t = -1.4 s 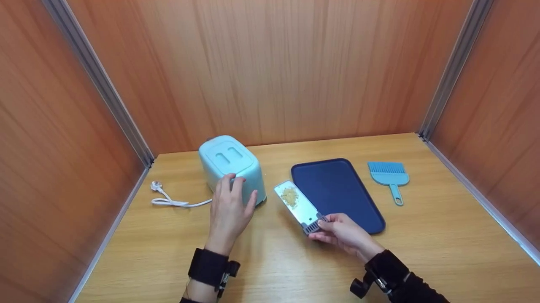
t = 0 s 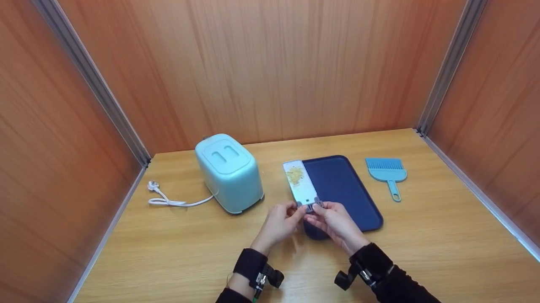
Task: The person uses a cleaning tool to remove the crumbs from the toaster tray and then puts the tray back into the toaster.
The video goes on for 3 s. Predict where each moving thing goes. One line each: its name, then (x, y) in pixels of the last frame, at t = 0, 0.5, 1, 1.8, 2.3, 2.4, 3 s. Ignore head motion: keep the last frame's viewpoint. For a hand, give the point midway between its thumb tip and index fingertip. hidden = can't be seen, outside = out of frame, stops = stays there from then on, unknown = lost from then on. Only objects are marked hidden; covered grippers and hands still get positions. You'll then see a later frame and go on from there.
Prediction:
left hand: (302, 212) (300, 204) (296, 203) (290, 200) (284, 198) (283, 198) (275, 200)
right hand: (308, 206) (302, 205) (298, 206) (292, 209) (290, 215) (292, 216) (336, 202)

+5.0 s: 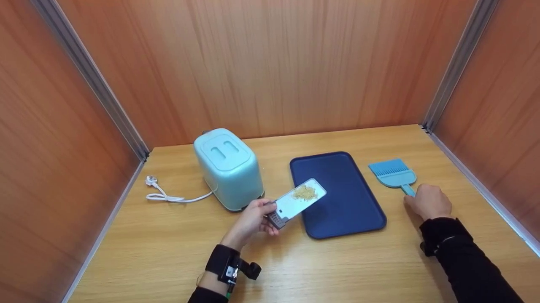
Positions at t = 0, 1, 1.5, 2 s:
light blue hand brush: (395, 176) (403, 180) (399, 178) (382, 170)
right hand: (410, 203) (415, 196) (415, 191) (399, 185)

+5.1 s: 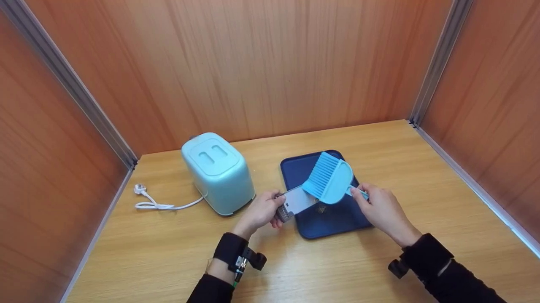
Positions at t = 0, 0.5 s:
light blue hand brush: (331, 179) (345, 181)
right hand: (349, 195) (362, 195)

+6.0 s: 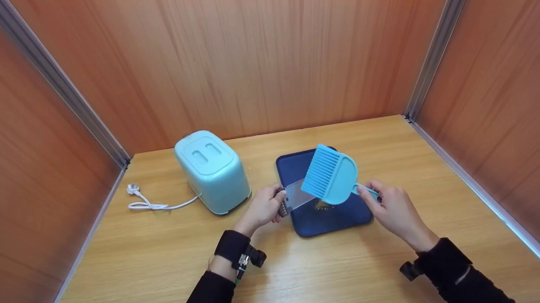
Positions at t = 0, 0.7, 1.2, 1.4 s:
light blue hand brush: (332, 176) (332, 188) (350, 180) (352, 170)
right hand: (356, 193) (353, 201) (369, 192) (372, 189)

